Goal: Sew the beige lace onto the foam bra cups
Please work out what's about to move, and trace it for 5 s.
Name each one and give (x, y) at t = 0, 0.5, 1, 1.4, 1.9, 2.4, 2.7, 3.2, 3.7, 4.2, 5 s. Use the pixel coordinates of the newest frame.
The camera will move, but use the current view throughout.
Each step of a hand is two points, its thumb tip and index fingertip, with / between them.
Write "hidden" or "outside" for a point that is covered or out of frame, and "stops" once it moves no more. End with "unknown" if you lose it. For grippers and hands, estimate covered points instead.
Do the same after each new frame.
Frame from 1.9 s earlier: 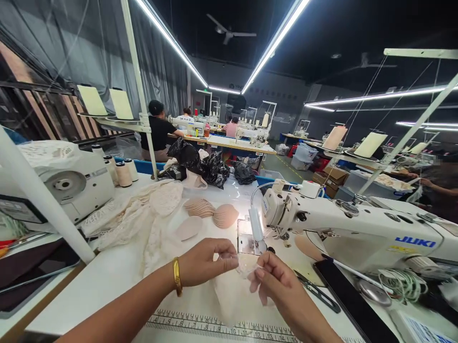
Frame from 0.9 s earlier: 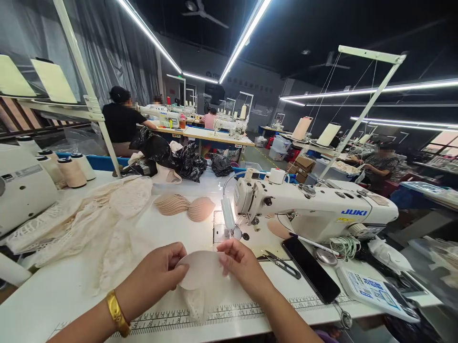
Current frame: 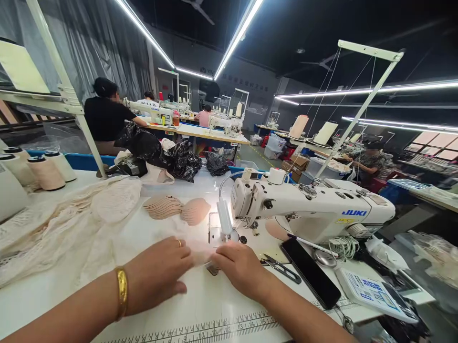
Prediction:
sheer beige lace piece: (193, 253) (175, 267) (216, 258) (218, 256) (220, 259) (221, 260) (222, 256) (221, 253) (220, 255) (216, 249) (197, 279)
beige foam bra cup: (200, 251) (210, 249) (221, 249) (222, 247) (224, 249) (225, 250) (225, 246) (224, 240) (223, 239) (216, 232) (216, 290)
left hand: (187, 269)/(183, 275) (204, 230)/(201, 236) (200, 256)/(207, 262) (201, 257)/(210, 262) (204, 256)/(215, 260) (209, 255)/(220, 260) (217, 251)/(225, 253) (222, 241)/(228, 246) (220, 239)/(226, 243) (208, 238)/(215, 241) (199, 262)/(204, 257)
right hand: (218, 256)/(212, 262) (228, 255)/(227, 264) (235, 252)/(227, 261) (241, 253)/(229, 257) (241, 254)/(230, 259) (241, 253)/(230, 258) (239, 253)/(228, 253) (240, 248)/(232, 249) (240, 248)/(231, 247) (232, 248)/(229, 248) (225, 298)/(228, 270)

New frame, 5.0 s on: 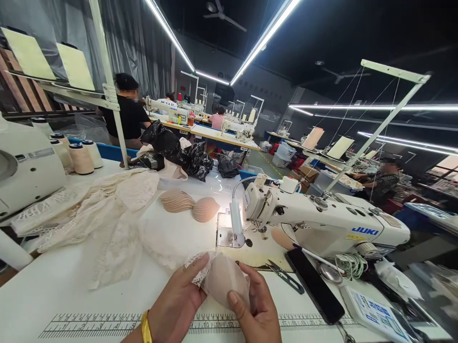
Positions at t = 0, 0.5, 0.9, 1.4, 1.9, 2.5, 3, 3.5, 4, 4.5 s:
sheer beige lace piece: (208, 269) (209, 263) (213, 262) (214, 260) (227, 312) (228, 282) (230, 281) (229, 277) (231, 260) (233, 259)
beige foam bra cup: (226, 280) (232, 278) (233, 276) (234, 274) (250, 297) (235, 255) (235, 254) (234, 250) (235, 242) (236, 241)
left hand: (212, 253)/(215, 250) (223, 256)/(221, 247) (228, 249)/(232, 251) (231, 250)/(235, 251) (229, 337)/(227, 335) (212, 263)/(222, 273) (215, 260)/(223, 269) (215, 258)/(223, 266) unknown
right hand: (233, 290)/(235, 266) (243, 277)/(248, 255) (241, 277)/(247, 254) (242, 275)/(245, 251) (241, 275)/(237, 273) (249, 248)/(238, 253) (251, 248)/(239, 246) (253, 249)/(240, 246) (250, 254)/(235, 254) (252, 256)/(238, 254)

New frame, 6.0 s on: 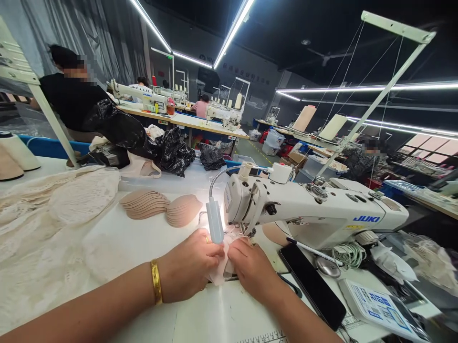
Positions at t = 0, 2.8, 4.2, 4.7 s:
sheer beige lace piece: (220, 259) (215, 244) (207, 226) (207, 226)
beige foam bra cup: (222, 246) (210, 230) (212, 218) (212, 218)
sheer beige lace piece: (118, 248) (118, 248) outside (172, 336)
left hand: (200, 273)/(205, 278) (208, 251)/(207, 259) (141, 315)/(143, 313) (158, 322)/(143, 336)
right hand: (243, 258)/(232, 264) (239, 257)/(224, 257) outside (195, 305)/(205, 311)

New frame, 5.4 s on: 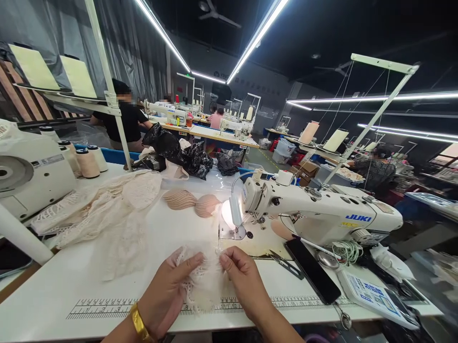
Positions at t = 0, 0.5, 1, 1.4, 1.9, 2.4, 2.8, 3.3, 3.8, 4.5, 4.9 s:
sheer beige lace piece: (203, 276) (201, 261) (204, 264) (207, 285) (205, 300) (209, 228) (220, 228) (226, 234) (226, 236) (227, 244) (227, 245)
beige foam bra cup: hidden (174, 196) (186, 188) (204, 264) (209, 287) (217, 238) (232, 237) (233, 236) (233, 236) (233, 228) (233, 228)
left hand: (211, 259)/(207, 245) (196, 209)/(197, 204) (205, 187)/(204, 191) (197, 250)/(189, 254) (207, 285)/(219, 266) (206, 249)/(204, 252) (221, 242)/(222, 250) (223, 239)/(225, 247) (227, 240)/(227, 246) (229, 234)/(231, 236) (230, 230)/(228, 234)
right hand: (220, 252)/(222, 266) (222, 240)/(223, 254) (223, 236)/(224, 251) (230, 241)/(227, 251) (227, 273)/(222, 263) (231, 242)/(229, 252) (243, 242)/(234, 244) (245, 243)/(234, 243) (245, 244)/(233, 244) (243, 240)/(234, 239) (244, 241)/(236, 243)

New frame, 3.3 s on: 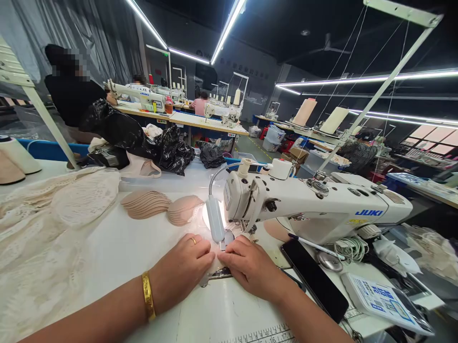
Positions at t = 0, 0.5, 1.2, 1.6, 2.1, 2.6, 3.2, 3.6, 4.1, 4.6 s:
sheer beige lace piece: (206, 250) (206, 252) (209, 263) (209, 264) (209, 263) (209, 262) (207, 260) (157, 296) outside outside
beige foam bra cup: (215, 253) (215, 254) (215, 241) (216, 240) (218, 239) (216, 237) (210, 239) (171, 327) outside outside
left hand: (202, 257)/(205, 269) (209, 257)/(208, 266) (212, 246)/(215, 249) (212, 241)/(210, 247) (210, 244)/(220, 246) (210, 244)/(217, 246) (196, 239)/(207, 245) (172, 334)/(189, 321) outside/(186, 314) outside
right hand: (232, 259)/(218, 260) (232, 260)/(216, 265) (229, 255)/(217, 256) (230, 256)/(221, 260) (232, 255)/(223, 258) (231, 255)/(221, 255) (226, 256)/(218, 251) (189, 315)/(191, 292) (207, 324)/(205, 274) (220, 307)/(226, 268)

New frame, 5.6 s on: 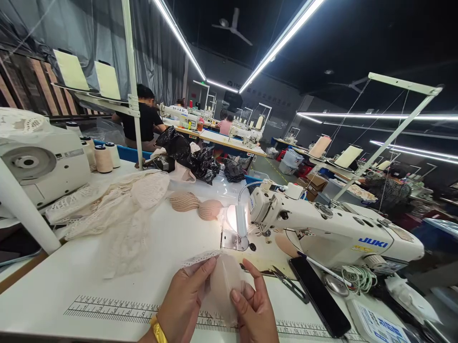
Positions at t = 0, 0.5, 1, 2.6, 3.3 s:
sheer beige lace piece: (211, 269) (214, 258) (243, 282) (237, 259) (239, 250)
beige foam bra cup: (225, 284) (234, 277) (240, 256) (238, 242) (238, 237)
left hand: (217, 255)/(223, 252) (236, 277)/(245, 275) (223, 269)/(224, 274) unknown
right hand: (235, 288)/(242, 259) (238, 298)/(244, 260) (254, 252)/(243, 254) (254, 255)/(245, 260) (260, 243)/(251, 242)

